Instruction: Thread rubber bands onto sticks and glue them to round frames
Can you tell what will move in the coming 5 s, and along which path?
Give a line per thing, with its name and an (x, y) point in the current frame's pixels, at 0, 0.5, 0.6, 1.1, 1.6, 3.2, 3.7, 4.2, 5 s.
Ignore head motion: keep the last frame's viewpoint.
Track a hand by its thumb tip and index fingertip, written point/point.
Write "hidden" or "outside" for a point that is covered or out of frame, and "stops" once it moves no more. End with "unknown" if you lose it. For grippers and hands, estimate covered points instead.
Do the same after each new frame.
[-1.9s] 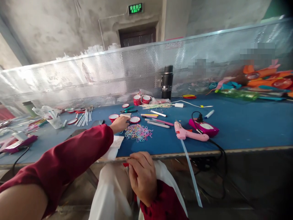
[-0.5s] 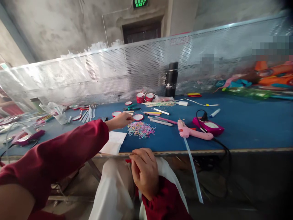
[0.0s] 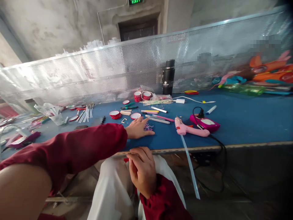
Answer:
left hand: (154, 133)/(149, 120) (145, 132)/(147, 131) (143, 129)/(145, 127) (130, 123)/(134, 122) (131, 120)/(128, 120) (116, 115)/(120, 115) unknown

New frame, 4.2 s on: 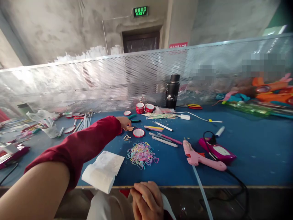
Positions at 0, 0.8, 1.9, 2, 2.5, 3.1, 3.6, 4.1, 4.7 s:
flat wooden craft stick: hidden hidden (132, 147) (134, 146) (134, 147) (140, 146) (140, 145) (142, 146) (143, 144)
right hand: (140, 195)/(131, 190) (138, 193)/(132, 190) (136, 152)/(135, 152) (138, 154)/(138, 156) (136, 156)/(137, 152) (145, 154)/(146, 151) (145, 154)/(146, 150) (146, 153)/(146, 147) (149, 155)/(149, 147)

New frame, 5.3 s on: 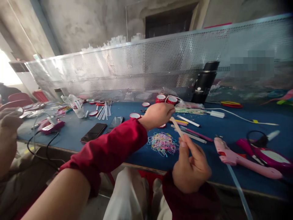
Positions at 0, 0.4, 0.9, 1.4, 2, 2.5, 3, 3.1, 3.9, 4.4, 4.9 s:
flat wooden craft stick: (177, 127) (179, 128) (174, 127) (162, 112) (152, 107) (151, 106) (154, 108) (154, 107) (148, 105) (161, 116) (167, 118)
yellow marker pen: (181, 124) (181, 124) (181, 124) (181, 124) (181, 124) (181, 124) (181, 124) (181, 124) (181, 124) (181, 119) (189, 118)
left hand: (173, 112)/(172, 117) (171, 115)/(173, 122) (179, 126)/(177, 129) (165, 110)/(164, 116) (154, 104)/(150, 113) (153, 103)/(152, 111) (157, 107)/(160, 109) (156, 106)/(159, 109) (155, 105)/(155, 107) (166, 120)/(160, 120) (176, 123)/(170, 127)
right hand: (182, 143)/(185, 135) (182, 142)/(186, 133) (175, 142)/(175, 131) (171, 142)/(174, 133) (168, 144)/(165, 139) (198, 202)/(190, 189) (216, 143)/(214, 144) (210, 134)/(211, 138) (184, 122)/(184, 123) (192, 117)/(193, 119) (192, 110)/(184, 116)

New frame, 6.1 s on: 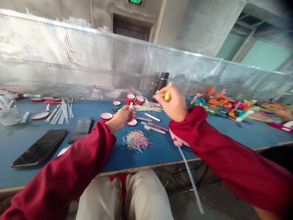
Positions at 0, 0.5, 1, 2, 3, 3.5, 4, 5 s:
flat wooden craft stick: (130, 107) (130, 112) (138, 117) (143, 121) stops
yellow marker pen: (168, 92) (151, 97) (158, 118) (153, 122) stops
left hand: (132, 109)/(134, 110) (133, 111)/(133, 110) (142, 116)/(141, 118) (149, 122)/(144, 123) stops
right hand: (155, 98)/(158, 95) (162, 91)/(151, 84) (155, 112)/(155, 114) (148, 118)/(149, 121) stops

